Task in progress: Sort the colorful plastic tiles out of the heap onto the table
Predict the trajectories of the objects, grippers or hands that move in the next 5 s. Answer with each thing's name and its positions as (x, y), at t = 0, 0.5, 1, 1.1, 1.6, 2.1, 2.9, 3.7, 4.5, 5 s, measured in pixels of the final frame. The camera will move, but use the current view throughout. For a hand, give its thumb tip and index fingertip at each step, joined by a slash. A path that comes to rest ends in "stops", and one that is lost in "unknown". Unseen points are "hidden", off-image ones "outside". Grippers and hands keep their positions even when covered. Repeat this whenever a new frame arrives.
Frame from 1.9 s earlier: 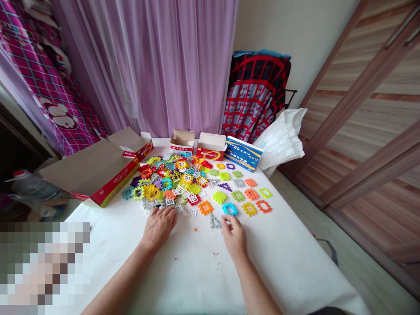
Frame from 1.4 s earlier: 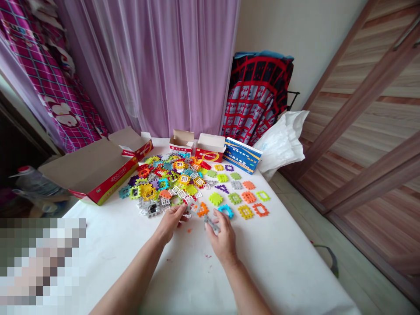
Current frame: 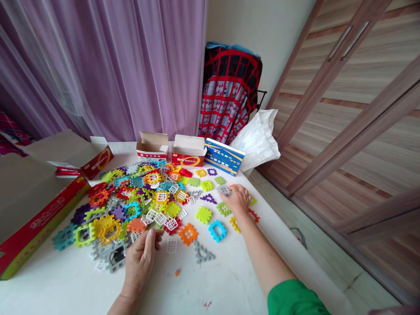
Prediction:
lime green solid tile: (173, 210) (173, 210) (173, 210) (173, 210) (173, 210) (171, 208) (155, 225) (159, 242) (214, 220) (205, 214)
left hand: (156, 231)/(162, 234) (155, 231)/(162, 234) (128, 229)/(139, 234) (111, 231)/(126, 233) (98, 235)/(113, 234) (101, 234)/(115, 233) (135, 233)/(141, 227) (153, 242)/(150, 254) (108, 230)/(126, 235) (88, 233)/(110, 234)
right hand: (223, 194)/(228, 189) (221, 194)/(227, 189) (218, 205)/(215, 203) (212, 213)/(208, 211) (169, 217)/(174, 210) (167, 215)/(175, 210) (163, 225)/(162, 216) (157, 254)/(165, 232) (215, 228)/(218, 214) (206, 220)/(209, 209)

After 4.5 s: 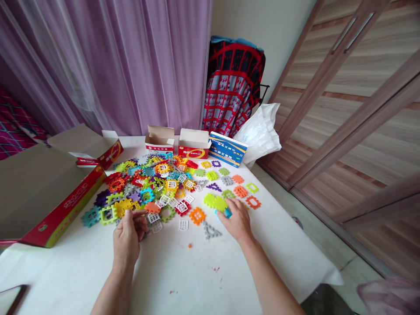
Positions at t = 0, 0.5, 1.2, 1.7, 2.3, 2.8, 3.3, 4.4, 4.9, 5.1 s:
lime green solid tile: (220, 204) (211, 199) stops
white lattice tile: (182, 207) (182, 207) (182, 207) (182, 206) (181, 206) (182, 208) (177, 203) (176, 227) stops
left hand: (131, 207)/(144, 213) (115, 209)/(131, 212) (111, 210)/(129, 213) (105, 211)/(123, 213) unknown
right hand: (220, 210)/(223, 199) (212, 205)/(215, 196) (211, 202)/(214, 193) (179, 212)/(181, 204) (176, 212)/(179, 203) (184, 207)/(181, 203) (176, 203)/(175, 197) (192, 206)/(186, 203) (186, 201)/(185, 204) (190, 194)/(186, 193)

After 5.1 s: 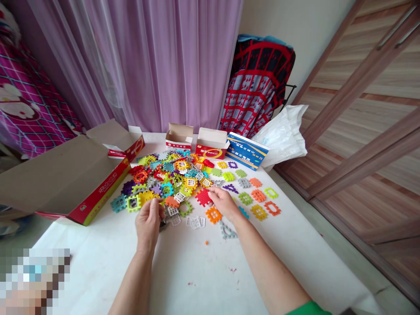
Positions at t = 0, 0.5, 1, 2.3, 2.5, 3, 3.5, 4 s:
red solid tile: (204, 198) (192, 210) (195, 213) (283, 204) (282, 204) (286, 206) stops
salmon orange solid tile: (172, 202) (172, 202) (172, 202) (172, 202) (172, 202) (172, 202) (180, 212) (189, 224)
left hand: (158, 198)/(164, 201) (189, 209)/(186, 222) (192, 210)/(190, 223) (183, 214)/(185, 220) (169, 217)/(172, 217) (160, 212)/(159, 205) (158, 212)/(158, 206) (186, 219)/(183, 217)
right hand: (209, 192)/(204, 191) (190, 219)/(191, 200) (194, 222)/(193, 206) (287, 206)/(285, 205) (293, 207)/(289, 206) (195, 208)/(192, 204) (176, 204)/(175, 203) (199, 226)/(192, 223)

